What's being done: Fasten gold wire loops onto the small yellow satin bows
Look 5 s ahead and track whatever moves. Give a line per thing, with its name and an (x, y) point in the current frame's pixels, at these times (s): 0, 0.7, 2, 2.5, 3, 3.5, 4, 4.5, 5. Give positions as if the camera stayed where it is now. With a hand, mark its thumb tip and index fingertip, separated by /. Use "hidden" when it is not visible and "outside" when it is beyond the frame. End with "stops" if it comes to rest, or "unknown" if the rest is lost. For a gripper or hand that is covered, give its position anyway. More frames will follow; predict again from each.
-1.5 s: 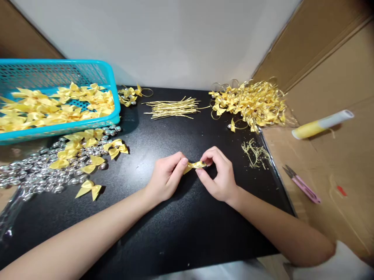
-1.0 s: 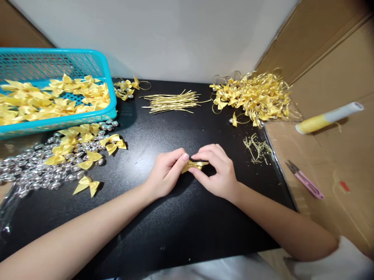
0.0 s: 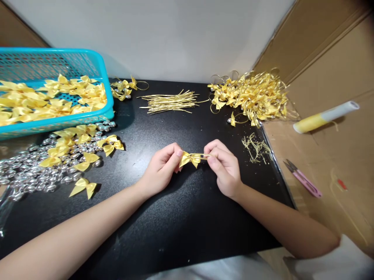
yellow satin bow with gold wire loop: (191, 159) (196, 163) (199, 161) (197, 161) (198, 161) (197, 161) (200, 162) (203, 164) (201, 168)
pink thread snips: (304, 180) (304, 180) (217, 175) (214, 170) (214, 169) (215, 170) (217, 172) (300, 167) (295, 175)
left hand: (183, 150)/(177, 166) (191, 159)/(193, 157) (195, 169)/(189, 169) (197, 167)/(188, 166) (198, 167)/(188, 166) (198, 167)/(189, 167) (198, 167)/(190, 168) (197, 169)/(194, 171) (196, 169)/(192, 172)
right hand: (209, 157)/(211, 171) (207, 150)/(203, 145) (215, 177)/(218, 171) (216, 172)/(219, 168) (215, 171)/(219, 167) (214, 172)/(217, 170) (218, 172)/(220, 172) (292, 167)/(299, 171) (291, 174)/(305, 188)

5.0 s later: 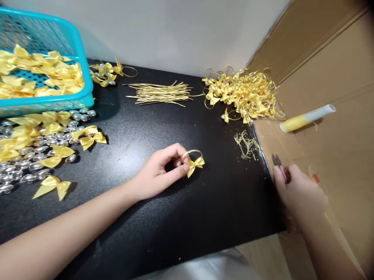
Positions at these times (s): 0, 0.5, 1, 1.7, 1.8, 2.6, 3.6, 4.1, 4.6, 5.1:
left hand: (189, 165)/(184, 168) (191, 169)/(186, 170) (189, 166)/(186, 168) (187, 165)/(190, 167) (187, 165)/(190, 167) (190, 168)/(187, 171) (188, 165)/(187, 171) (191, 165)/(190, 162) (189, 165)/(191, 167) (190, 166)/(192, 167)
right hand: (276, 170)/(288, 182) (196, 169)/(197, 169) (196, 166)/(193, 169) (203, 162)/(197, 166) (203, 162)/(197, 166) (197, 166)/(197, 172) (197, 165)/(196, 169) (196, 163)/(196, 165) (197, 163)/(199, 165) (197, 161)/(199, 170)

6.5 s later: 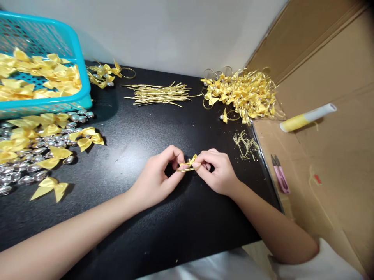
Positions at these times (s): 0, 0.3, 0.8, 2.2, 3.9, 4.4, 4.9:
yellow satin bow with gold wire loop: (191, 163) (190, 163) (191, 166) (240, 108) hidden hidden hidden
yellow satin bow: (91, 141) (91, 141) (91, 141) (91, 141) (183, 170) (180, 171) (179, 172)
needle with yellow thread: (311, 184) (311, 184) (311, 184) (311, 184) (311, 184) (317, 177) (307, 177)
left hand: (186, 167)/(182, 168) (187, 165)/(185, 167) (190, 168)/(190, 164) (185, 161)/(183, 159) (177, 172)/(179, 171) (173, 167)/(176, 167) unknown
right hand: (196, 164)/(198, 173) (200, 160)/(201, 171) (198, 162)/(199, 165) (229, 105)/(229, 107) unknown

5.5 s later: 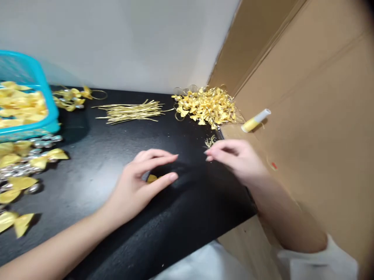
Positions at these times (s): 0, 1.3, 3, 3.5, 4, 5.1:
yellow satin bow: (152, 179) (152, 179) (162, 172) (153, 162) (156, 167) (157, 168)
needle with yellow thread: (209, 160) (171, 205) hidden (219, 187) stops
left hand: (173, 174)/(177, 162) (140, 128)/(147, 132) (163, 174)/(162, 169) (160, 164)/(150, 163) (160, 170)/(148, 170) (161, 170)/(146, 175)

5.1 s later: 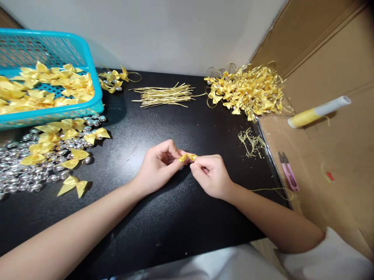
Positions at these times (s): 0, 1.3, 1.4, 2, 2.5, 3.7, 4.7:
right hand: (193, 166)/(209, 177) (192, 167)/(206, 180) (192, 168)/(206, 180) (193, 168)/(209, 179) (193, 167)/(208, 180) (190, 166)/(192, 178) (190, 166)/(198, 179)

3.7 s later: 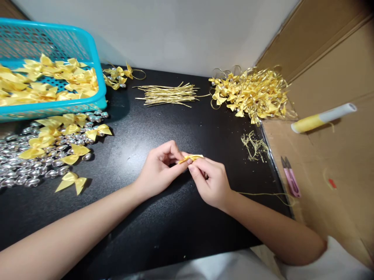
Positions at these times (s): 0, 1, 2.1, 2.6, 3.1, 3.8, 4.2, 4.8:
needle with yellow thread: (257, 194) (257, 194) (257, 194) (256, 194) (256, 194) (257, 193) (261, 196) (265, 197)
left hand: (195, 162)/(178, 165) (193, 159)/(177, 161) (191, 160)/(178, 164) (193, 160)/(178, 163) (193, 160)/(178, 164) (193, 162)/(181, 166) (188, 165)/(186, 175) (191, 165)/(190, 175)
right hand: (192, 167)/(194, 180) (192, 167)/(200, 181) (194, 166)/(201, 182) (193, 167)/(200, 182) (193, 166)/(198, 181) (191, 164)/(191, 174) (196, 159)/(192, 157) (196, 159)/(195, 161)

